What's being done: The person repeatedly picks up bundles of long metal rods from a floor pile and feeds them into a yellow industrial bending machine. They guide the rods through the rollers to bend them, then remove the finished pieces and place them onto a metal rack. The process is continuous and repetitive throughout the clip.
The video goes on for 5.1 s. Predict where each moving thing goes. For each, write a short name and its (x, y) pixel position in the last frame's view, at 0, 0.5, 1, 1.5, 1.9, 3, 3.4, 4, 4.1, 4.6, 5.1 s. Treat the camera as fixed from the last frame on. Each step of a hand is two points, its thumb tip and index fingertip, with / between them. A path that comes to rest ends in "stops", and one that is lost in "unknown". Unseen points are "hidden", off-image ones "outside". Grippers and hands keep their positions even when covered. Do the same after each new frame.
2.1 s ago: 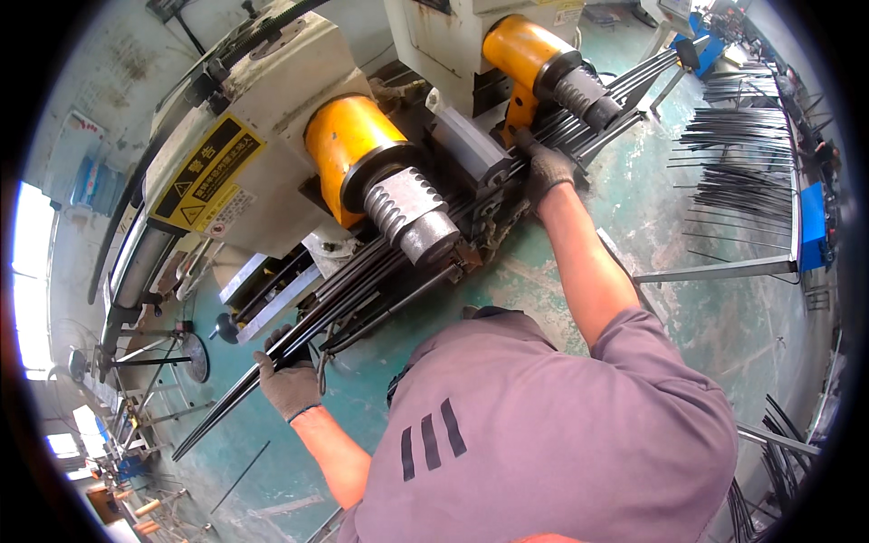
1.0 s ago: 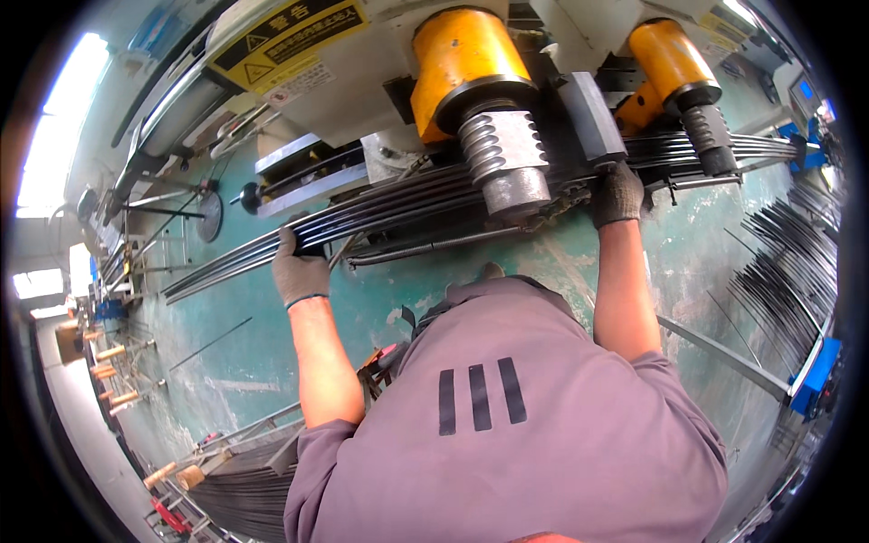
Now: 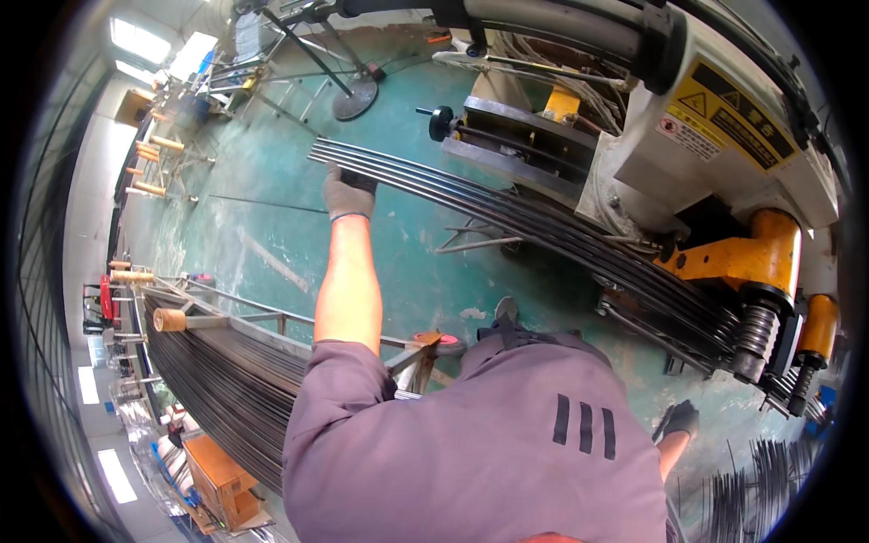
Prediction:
bundle of long dark metal rods: (706, 315) (709, 321) (697, 344) (709, 365) (719, 326) (688, 274) (675, 258) (668, 248) stops
left hand: (329, 164)/(345, 151) (300, 144)/(321, 136) (309, 198)/(329, 190) (471, 251)/(490, 250) (492, 220)/(506, 219) (613, 43)/(599, 37) unknown
right hand: (699, 403)/(693, 399) (639, 418)/(637, 419) (646, 386)/(642, 389) (656, 377)/(658, 379) (664, 397)/(659, 397) (782, 335)/(780, 331) (783, 333)/(778, 327) stops

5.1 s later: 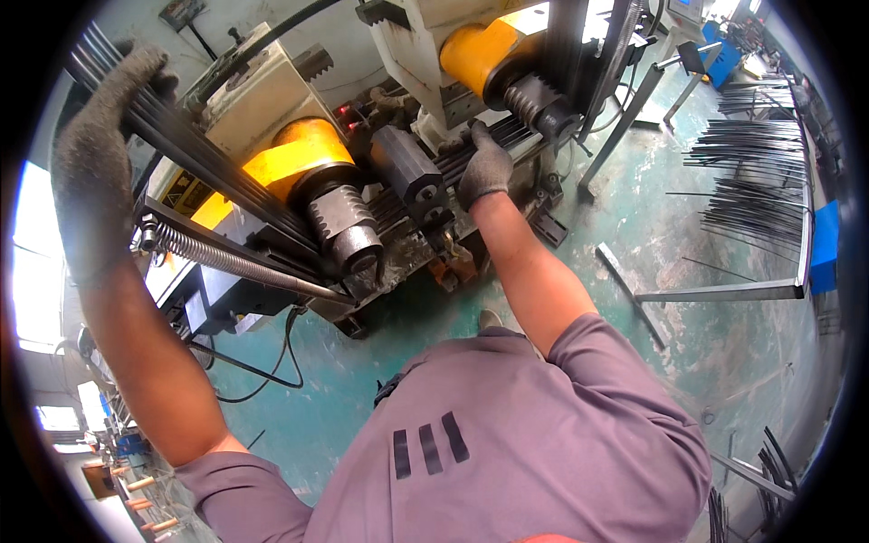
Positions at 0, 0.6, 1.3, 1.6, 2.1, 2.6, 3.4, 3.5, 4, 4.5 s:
bundle of long dark metal rods: (391, 213) (393, 221) (412, 202) (420, 203) (479, 226) (730, 339) hidden hidden hidden hidden
left hand: (141, 75)/(142, 62) (123, 134)/(137, 130) (122, 158)/(127, 134) (111, 172)/(123, 164) (71, 287)/(68, 240) (466, 358)/(459, 331) (643, 327)/(637, 312) (631, 336)/(623, 323) (480, 520)/(465, 519) outside
right hand: (475, 125)/(466, 127) (471, 140)/(464, 143) (465, 148)/(454, 151) (464, 150)/(455, 152) (496, 172)/(486, 175) (762, 292)/(754, 295) (759, 223)/(765, 221) (742, 232)/(748, 227) (587, 344)/(584, 332) outside

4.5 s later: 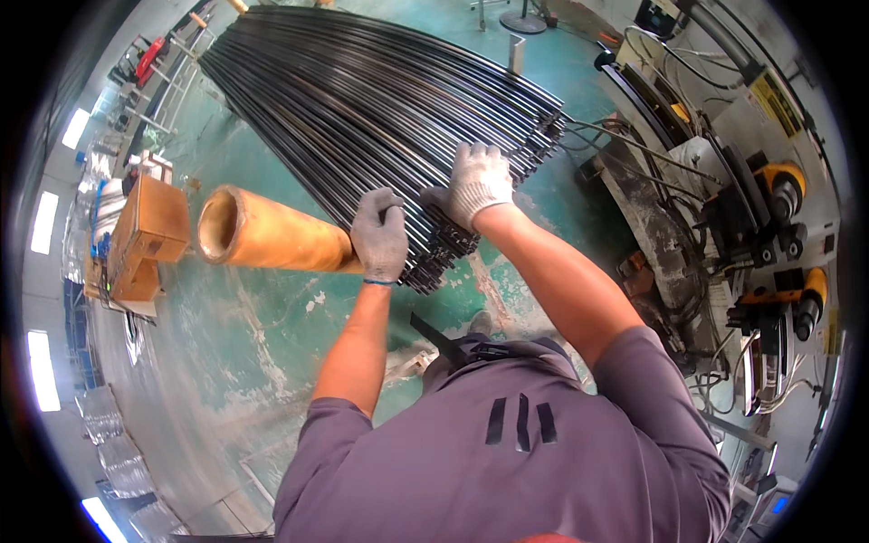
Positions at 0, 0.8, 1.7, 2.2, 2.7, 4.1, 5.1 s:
bundle of long dark metal rods: hidden hidden (506, 169) (634, 229) (734, 235) (753, 255) (743, 223)
left hand: (393, 209)/(391, 195) (397, 202)/(393, 191) (488, 138)/(505, 150) (632, 118)/(633, 118) (692, 81)/(697, 83) (650, 67)/(660, 75) (626, 50)/(641, 63)
right hand: (434, 190)/(471, 157) (445, 162)/(458, 161) (696, 381)/(704, 381) (699, 441)/(709, 443) (746, 359)/(743, 352) (772, 312)/(770, 312) (761, 342)/(755, 327)

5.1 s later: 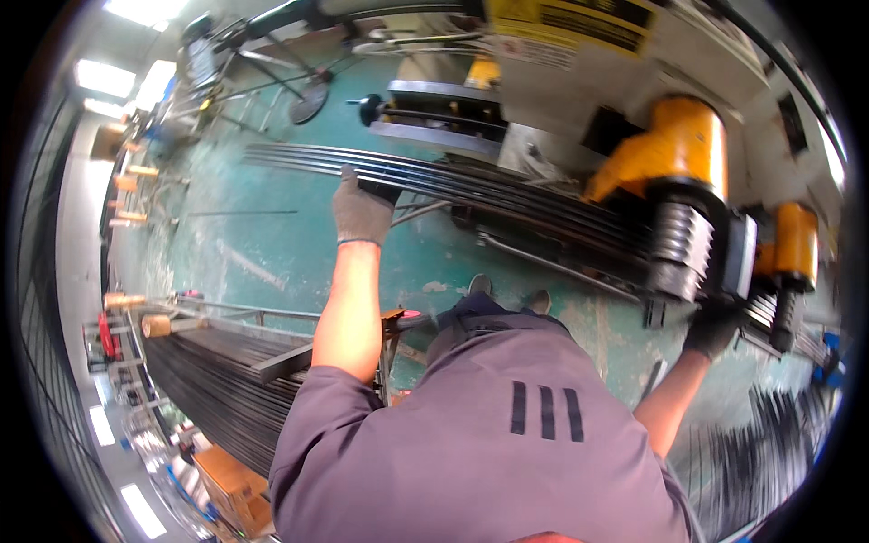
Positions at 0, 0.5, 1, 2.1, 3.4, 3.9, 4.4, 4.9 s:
bundle of long dark metal rods: (641, 251) (654, 252) (676, 264) (656, 280) (697, 262) (704, 275) (703, 277) (710, 288)
left hand: (344, 165)/(373, 151) (252, 163)/(266, 150) (243, 154)/(263, 146) (418, 203)/(435, 202) (277, 67)/(313, 50) outside unknown
right hand: (743, 312)/(730, 296) (657, 367)/(648, 356) (637, 383)/(628, 379) (650, 319)/(645, 325) (753, 260)/(748, 253) (744, 250)/(737, 245) (745, 246)/(739, 241) (750, 253)/(743, 248)

